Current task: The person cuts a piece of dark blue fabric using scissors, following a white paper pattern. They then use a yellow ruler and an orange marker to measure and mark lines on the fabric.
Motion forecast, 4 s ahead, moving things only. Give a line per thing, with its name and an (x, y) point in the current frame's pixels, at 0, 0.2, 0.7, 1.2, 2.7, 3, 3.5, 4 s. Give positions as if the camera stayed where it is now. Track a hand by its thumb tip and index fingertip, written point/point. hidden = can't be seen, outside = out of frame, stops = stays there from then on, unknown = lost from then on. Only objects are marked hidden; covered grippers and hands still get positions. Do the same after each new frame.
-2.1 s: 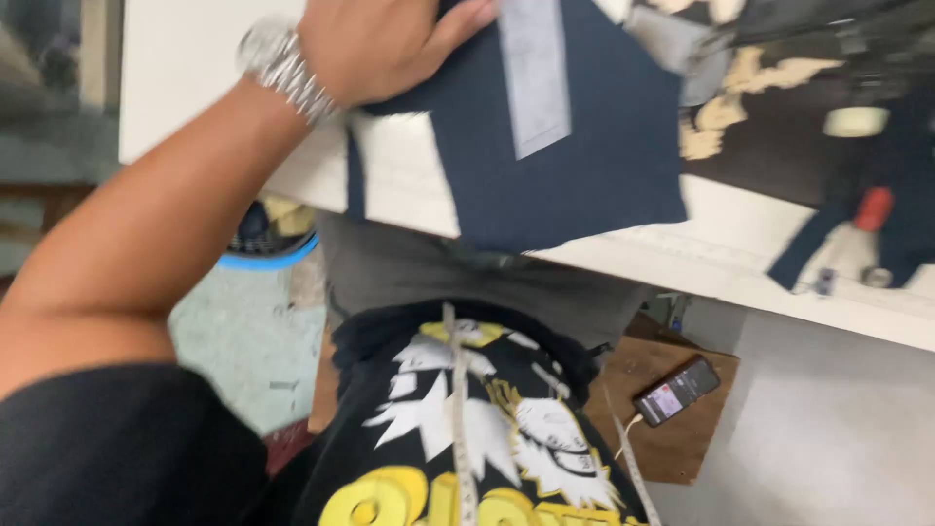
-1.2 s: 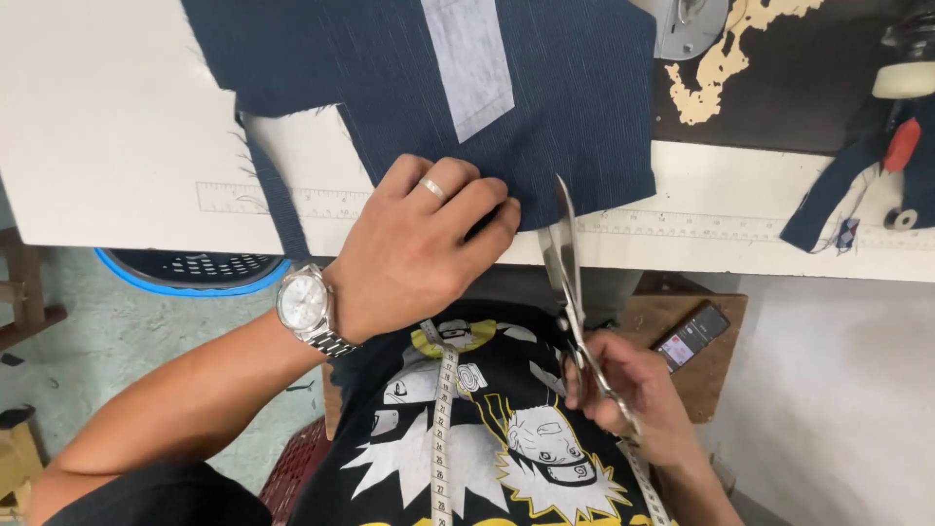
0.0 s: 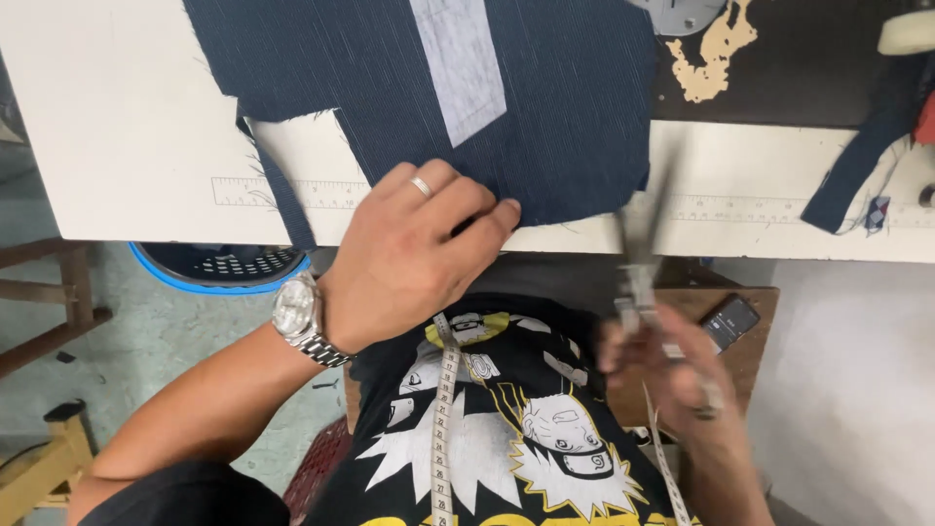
metal scissors: (643, 300) (733, 351) (565, 317) (560, 309) (551, 276) (544, 259) (541, 239) (534, 223)
white pattern strip: (460, 66) (463, 72) (460, 66) (462, 81) (469, 96) stops
large dark blue fabric piece: (394, 88) (398, 92) (393, 94) (395, 100) (371, 108) (364, 112) (354, 104) (352, 111)
left hand: (511, 213)/(505, 210) (513, 222)/(504, 216) (495, 230)/(513, 229) (500, 254)/(515, 248) (512, 314)/(517, 310) (511, 329)/(508, 327) (497, 340)/(500, 343) (492, 351)/(500, 354)
right hand: (689, 358)/(628, 327) (750, 393)/(694, 396) (571, 408)/(565, 376) (553, 400)/(562, 378) (536, 363)/(566, 352) (530, 349)/(561, 339) (523, 329)/(557, 324) (516, 314)/(552, 311)

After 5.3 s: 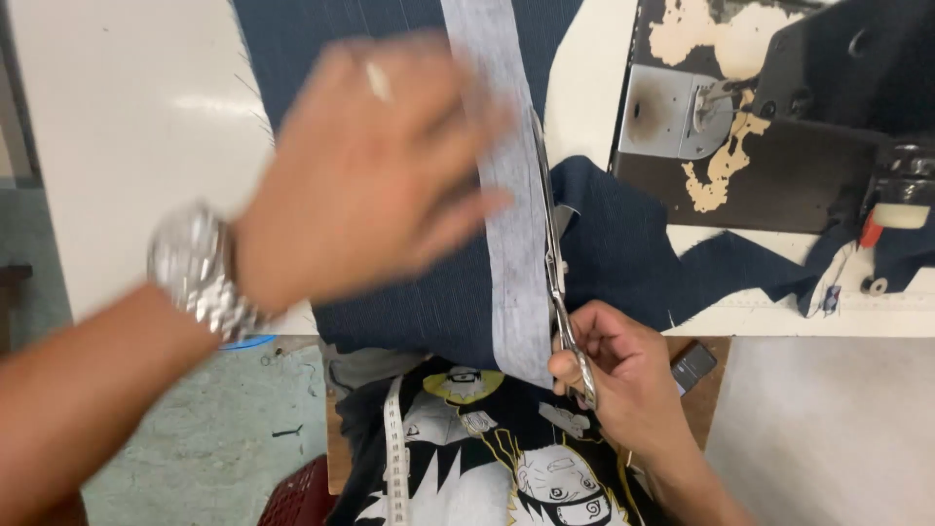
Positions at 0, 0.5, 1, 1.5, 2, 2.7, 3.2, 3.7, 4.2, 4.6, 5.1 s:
metal scissors: (555, 269) (556, 268) (549, 242) (544, 221) (543, 202) (538, 158) (549, 138) (676, 338) (605, 342) (641, 334) (576, 329)
white pattern strip: (511, 183) (503, 145) (502, 139) (500, 136) (497, 142) (502, 153) (491, 155) (459, 183) (429, 209) (407, 228) (451, 270)
large dark blue fabric piece: (416, 285) (425, 166) (436, 160) (391, 100) (383, 95) (385, 101) (368, 81) (360, 97) (353, 113) (348, 126) (374, 165)
dark blue fabric offcut: hidden hidden hidden hidden hidden hidden (593, 96) (599, 158) (578, 254) hidden hidden
left hand: (515, 220)/(493, 131) (495, 207)/(465, 30) (497, 242)/(477, 63) (497, 259)/(478, 73) (498, 270)/(480, 78) (496, 291)/(497, 96) (498, 271)/(478, 79) unknown
right hand: (551, 360)/(564, 356) (542, 353)/(563, 355) (539, 338)/(556, 332) (529, 313)/(554, 312) (527, 295)/(550, 296) (530, 248)/(546, 250) (543, 231)/(564, 240) (667, 432)/(674, 403) (636, 434)/(639, 404) (690, 421)/(655, 402) (594, 427)/(584, 401)

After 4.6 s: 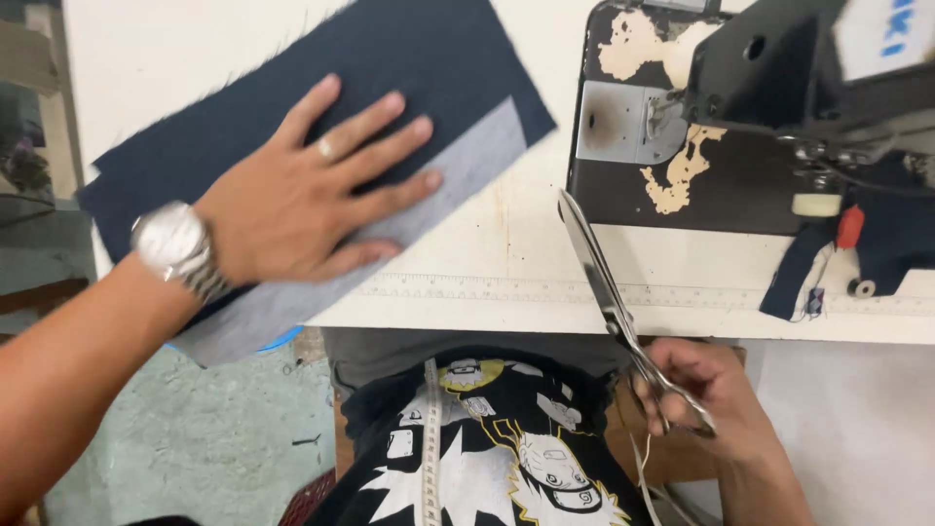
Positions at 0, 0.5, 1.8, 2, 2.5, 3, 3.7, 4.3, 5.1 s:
metal scissors: (621, 324) (558, 320) (556, 324) (607, 362) (580, 380) (619, 426) (529, 389) (526, 375) (528, 357)
white pattern strip: (392, 222) (436, 263) (425, 277) (395, 284) (410, 210) (450, 237) (431, 195) (433, 197) (435, 209)
large dark blue fabric piece: (336, 131) (365, 168) (363, 197) (376, 186) (499, 183) (539, 214) stops
left hand: (397, 252)/(442, 173) (398, 314)/(451, 239) (338, 300)/(271, 205) (354, 259)/(337, 136) (380, 78)/(362, 93) (421, 164)/(423, 160) (467, 281)/(468, 284) (471, 284)/(470, 296) (477, 310)/(482, 314)
right hand: (664, 406)/(638, 393) (567, 408)/(568, 391) (546, 409)/(576, 404) (640, 462)/(633, 443) (593, 460)/(595, 441) outside/(643, 502) (555, 491)/(546, 466) (523, 473)/(544, 449) (536, 455)/(550, 428)

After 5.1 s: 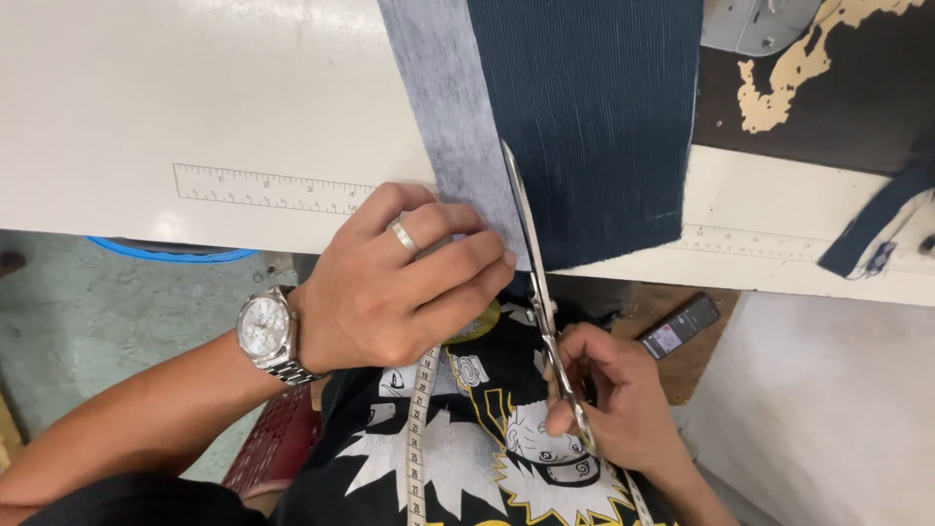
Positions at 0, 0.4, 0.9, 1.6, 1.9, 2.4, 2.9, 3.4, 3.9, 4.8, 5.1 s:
metal scissors: (544, 307) (537, 286) (537, 275) (541, 250) (540, 231) (528, 202) (517, 163) (497, 109) (482, 67) outside outside
white pattern strip: (450, 110) (442, 89) (442, 84) (445, 82) (438, 53) (437, 54) (430, 21) outside outside outside (397, 8)
large dark blue fabric piece: (592, 124) (595, 96) (589, 86) (581, 36) stops
left hand: (500, 258)/(505, 263) (492, 281)/(506, 277) (484, 299)/(502, 299) (433, 59)/outside (440, 83)/outside (420, 73)/outside (419, 67)/outside (426, 82)/outside (425, 86)/outside (424, 104)/outside (422, 103)/outside
right hand: (551, 425)/(559, 385) (545, 409)/(551, 369) (524, 386)/(554, 357) (526, 362)/(558, 345) (527, 347)/(565, 327) (503, 316)/(543, 302) (494, 280)/(538, 273) (483, 230)/(528, 228) (464, 194)/(510, 191) (435, 97)/(485, 119) (435, 66)/(485, 87)

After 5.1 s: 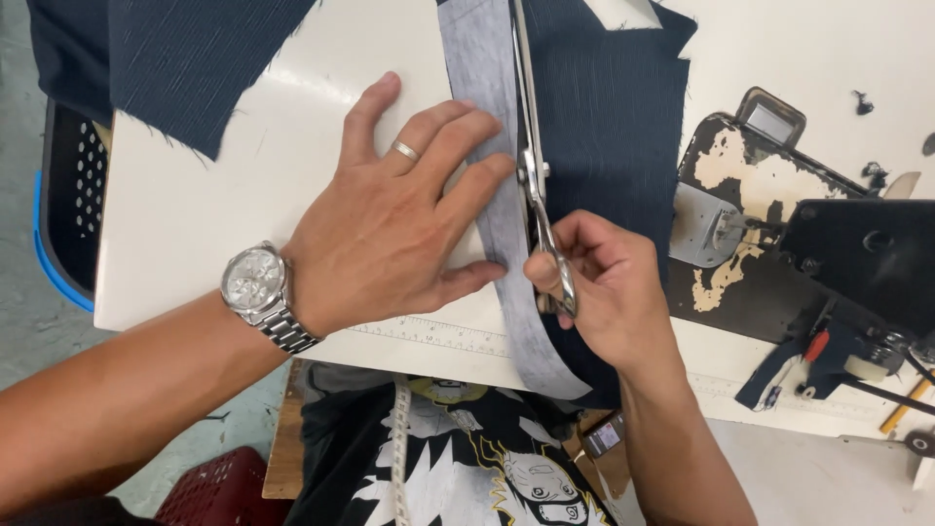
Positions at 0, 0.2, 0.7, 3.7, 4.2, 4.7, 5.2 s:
metal scissors: (533, 172) (532, 151) (564, 311) (778, 362) stops
white pattern strip: (500, 212) (506, 215) (462, 265) (564, 271) (553, 265) (416, 157) (357, 115)
large dark blue fabric piece: (609, 153) (609, 153) (624, 259) outside hidden hidden hidden
yellow ruler: hidden hidden hidden hidden hidden (903, 367) (583, 382)
left hand: (503, 272)/(499, 161) (506, 272)/(502, 160) (500, 193)/(521, 79) (57, 207)/(89, 250) (475, 316)/(510, 272) (506, 307)/(520, 239) outside/(712, 507)
right hand: (524, 257)/(546, 267) (521, 232)/(553, 246) (597, 407)/(575, 394) (535, 378)/(560, 344) (789, 301)/(811, 306) (874, 382)/(888, 388) (618, 498)/(615, 479)

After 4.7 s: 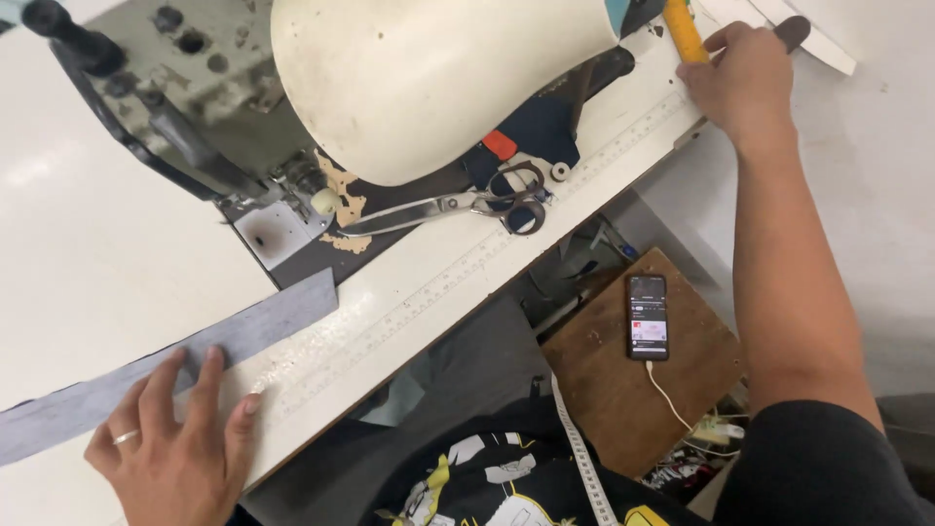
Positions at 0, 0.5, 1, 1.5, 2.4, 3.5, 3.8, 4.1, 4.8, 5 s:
metal scissors: (460, 203) (460, 203) (460, 203) (460, 203) (420, 200) (555, 369) (588, 336) (599, 330) stops
yellow ruler: (684, 32) (482, 342) (267, 420) (185, 291) (226, 366) stops
orange chalk marker: (500, 143) (500, 143) (495, 130) (432, 261) (321, 339) (520, 331) (570, 276) (568, 277) stops
left hand: (255, 395)/(212, 354) (490, 487)/(430, 374) (271, 407)/(306, 383) (226, 319)/(155, 287) (324, 338)/(319, 325) (512, 345)/(508, 321) (561, 286)/(560, 270) (559, 278)/(559, 265) (552, 278)/(550, 268) (551, 278)/(550, 266)
right hand: (686, 66)/(709, 51) (588, 396)/(576, 382) (506, 132)/(511, 113) (436, 273)/(424, 264) (413, 226)/(413, 189) (536, 357)/(541, 348) (577, 303)/(581, 305) (592, 291)/(592, 299) (581, 299)/(582, 303) (590, 292)/(590, 297)

